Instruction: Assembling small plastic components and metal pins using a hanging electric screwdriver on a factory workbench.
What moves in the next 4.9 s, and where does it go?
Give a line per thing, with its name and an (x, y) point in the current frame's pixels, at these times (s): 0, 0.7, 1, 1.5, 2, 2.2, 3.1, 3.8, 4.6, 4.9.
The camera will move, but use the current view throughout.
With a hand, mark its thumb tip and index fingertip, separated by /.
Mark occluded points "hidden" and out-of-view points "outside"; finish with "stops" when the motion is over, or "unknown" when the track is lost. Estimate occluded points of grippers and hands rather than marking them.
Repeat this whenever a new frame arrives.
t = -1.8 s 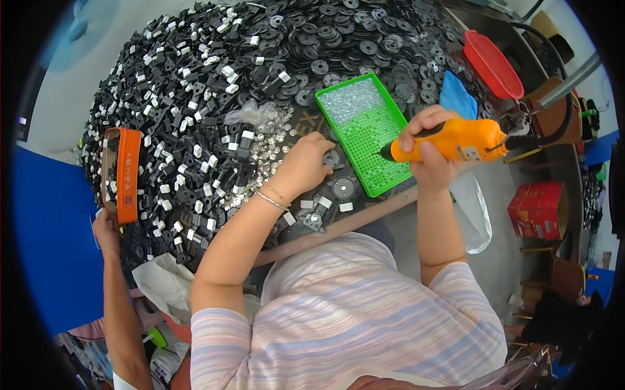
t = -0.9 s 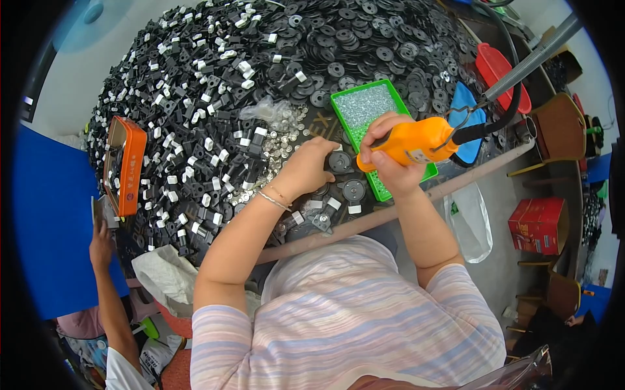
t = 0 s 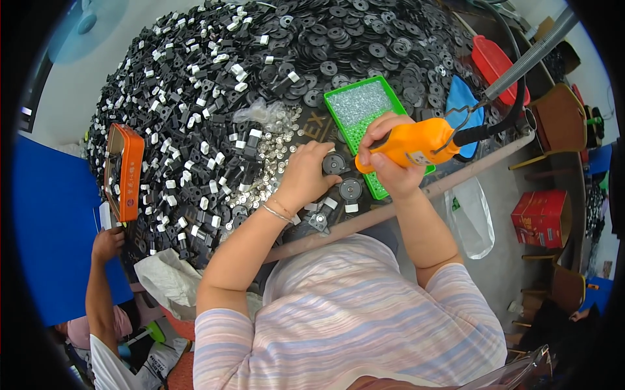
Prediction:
orange electric screwdriver: (412, 144) (378, 138) (363, 134) (372, 128) (440, 109) (438, 118) (442, 120) (374, 132) (449, 129) (444, 127)
left hand: (336, 179)/(333, 152) (334, 176)/(337, 157) (337, 175)/(339, 156) (335, 178)/(342, 157) (341, 168)/(328, 148) (339, 170)/(333, 141) (336, 173)/(336, 148) stops
right hand: (368, 155)/(376, 133) (338, 159)/(344, 139) (334, 164)/(332, 139) (338, 153)/(341, 132) (406, 110)/(414, 93) (404, 116)/(418, 101) (403, 120)/(412, 106) (337, 153)/(342, 135) (415, 130)/(427, 114) (410, 128)/(420, 113)

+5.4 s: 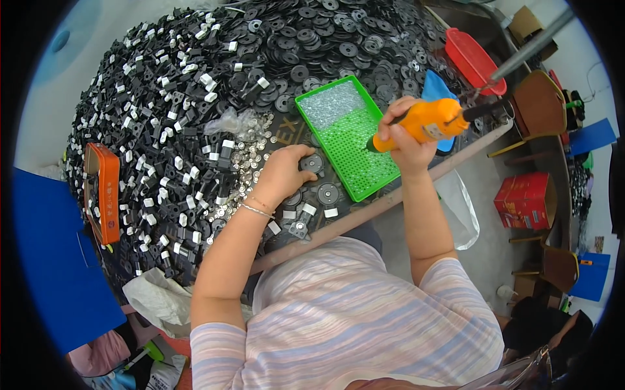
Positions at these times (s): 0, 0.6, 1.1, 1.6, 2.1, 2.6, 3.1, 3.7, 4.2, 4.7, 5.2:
orange electric screwdriver: (422, 124) (336, 130) (364, 108) (419, 115) (419, 117) (428, 122) (374, 161) (397, 161) (415, 171) (407, 176) (398, 188)
black plastic disc: (285, 103) (285, 103) (285, 103) (285, 103) (285, 103) (285, 103) (285, 103) (285, 103) (282, 104) (300, 230) (295, 231)
left hand: (313, 178)/(311, 153) (314, 175)/(309, 155) (314, 179)/(314, 156) (312, 179)/(309, 154) (313, 178)/(311, 153) (283, 180)/(278, 150) (260, 218)/(250, 200) (282, 147)/(279, 132) (274, 104)/(275, 98) (297, 225)/(310, 225) (308, 246)/(290, 220)
right hand: (389, 129)/(397, 110) (296, 155)/(301, 135) (318, 145)/(320, 111) (385, 120)/(394, 103) (387, 121)/(396, 104) (398, 121)/(407, 106) (341, 181)/(340, 153) (376, 170)/(378, 145) (392, 181)/(393, 156) (390, 189)/(383, 159) (378, 205)/(371, 171)

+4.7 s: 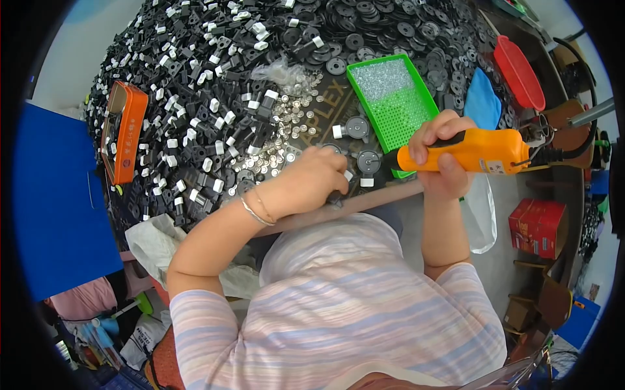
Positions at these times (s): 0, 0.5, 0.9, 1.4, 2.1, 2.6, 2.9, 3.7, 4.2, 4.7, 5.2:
orange electric screwdriver: (464, 152) (457, 160) (449, 161) (444, 163) (430, 169) (421, 167) (416, 166) (400, 175) (484, 142) (477, 145) (484, 144)
black plastic disc: (335, 194) (328, 194) (330, 194) (333, 192) (333, 187) (336, 186) (336, 186) (337, 187) (338, 185) (350, 182) (349, 182)
black bracket with white tip: (341, 187) (338, 183) (339, 183) (341, 181) (346, 177) (347, 176) (346, 176) (347, 175) (347, 177) (357, 172) (359, 174)
left hand: (330, 189)/(343, 193) (336, 214)/(323, 183) (331, 209)/(332, 177) (340, 208)/(332, 178) (337, 205)/(331, 171) (341, 203)/(332, 174) (340, 201)/(333, 176) (339, 202)/(333, 180) (341, 199)/(332, 176) (350, 196)/(343, 171) (351, 195)/(344, 170)
right hand: (448, 161)/(443, 131) (435, 172)/(432, 138) (423, 173)/(424, 141) (417, 174)/(414, 142) (394, 189)/(391, 154) unknown

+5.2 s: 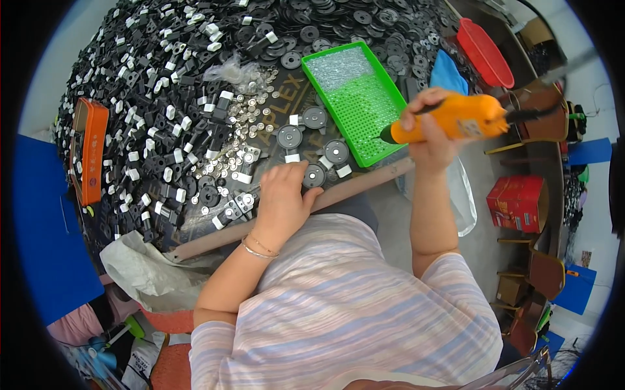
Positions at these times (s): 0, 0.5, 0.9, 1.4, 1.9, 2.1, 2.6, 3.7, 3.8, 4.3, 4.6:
orange electric screwdriver: (451, 119) (375, 152) (359, 144) (444, 116) (437, 111) (438, 110) (407, 162) (457, 117) (447, 119) (433, 117) (438, 118)
right hand: (419, 114)/(431, 99) (320, 175)/(325, 146) (312, 178)/(312, 150) (408, 115)/(421, 96) (405, 113)/(411, 95) (404, 111)/(413, 93) (360, 190)/(360, 149) (422, 127)/(428, 102) (410, 118)/(422, 98) (396, 118)/(408, 99) (412, 118)/(419, 100)

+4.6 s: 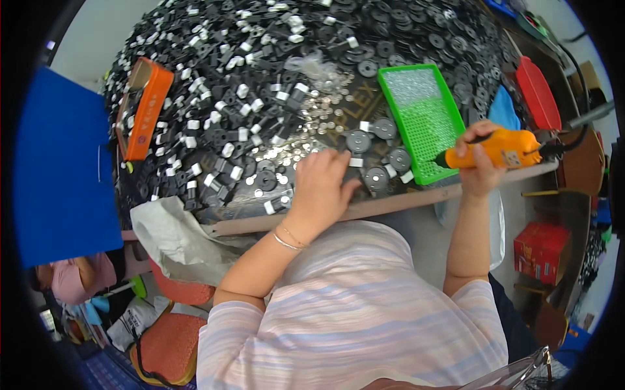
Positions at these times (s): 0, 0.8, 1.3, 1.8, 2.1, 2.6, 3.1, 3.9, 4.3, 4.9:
orange electric screwdriver: (494, 151) (500, 163) (505, 165) (473, 154) (441, 129) (417, 114) (380, 119) (493, 103) (478, 91) (483, 89)
black plastic disc: (266, 180) (264, 175) (316, 147) (313, 152) (316, 151) (329, 162) (330, 163) (331, 159) (338, 159) (339, 160)
black bracket with white tip: (312, 156) (312, 156) hidden hidden hidden (328, 183) (329, 184) (327, 181) (337, 174) (353, 164)
left hand: (354, 184)/(349, 157) (269, 180)/(263, 166) (326, 173)/(325, 153) (321, 163)/(312, 139) (326, 161)/(311, 144) (334, 176)/(327, 150) (335, 177)/(332, 151) (334, 174)/(331, 146) (342, 177)/(335, 146) (341, 177)/(334, 149)
right hand: (473, 146)/(481, 132) (490, 162)/(493, 136) (494, 166)/(497, 139) (451, 164)/(450, 127) (401, 142)/(407, 110) (369, 130)/(378, 100) (326, 139)/(333, 117) (468, 90)/(480, 82) (451, 80)/(464, 72) (457, 79)/(467, 71)

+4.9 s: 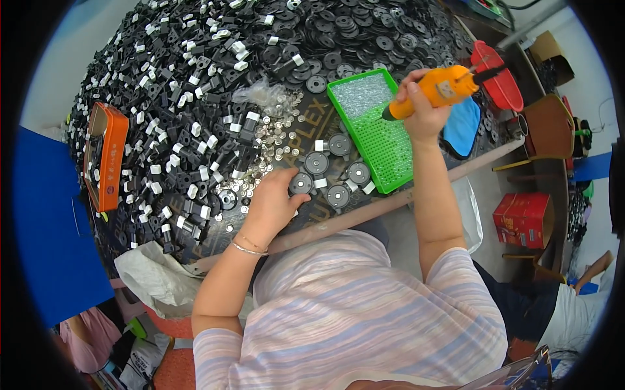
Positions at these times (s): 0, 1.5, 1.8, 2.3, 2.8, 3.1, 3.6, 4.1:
orange electric screwdriver: (436, 91) (443, 102) (442, 103) (445, 103) (347, 152) (326, 159) (437, 105) (446, 105)
right hand: (409, 85)/(419, 75) (416, 96)/(428, 85) (413, 97)/(428, 86) (419, 96)/(430, 85) (298, 180)/(301, 150) (283, 186)/(284, 164) (401, 110)/(407, 87) (416, 100)/(429, 88)

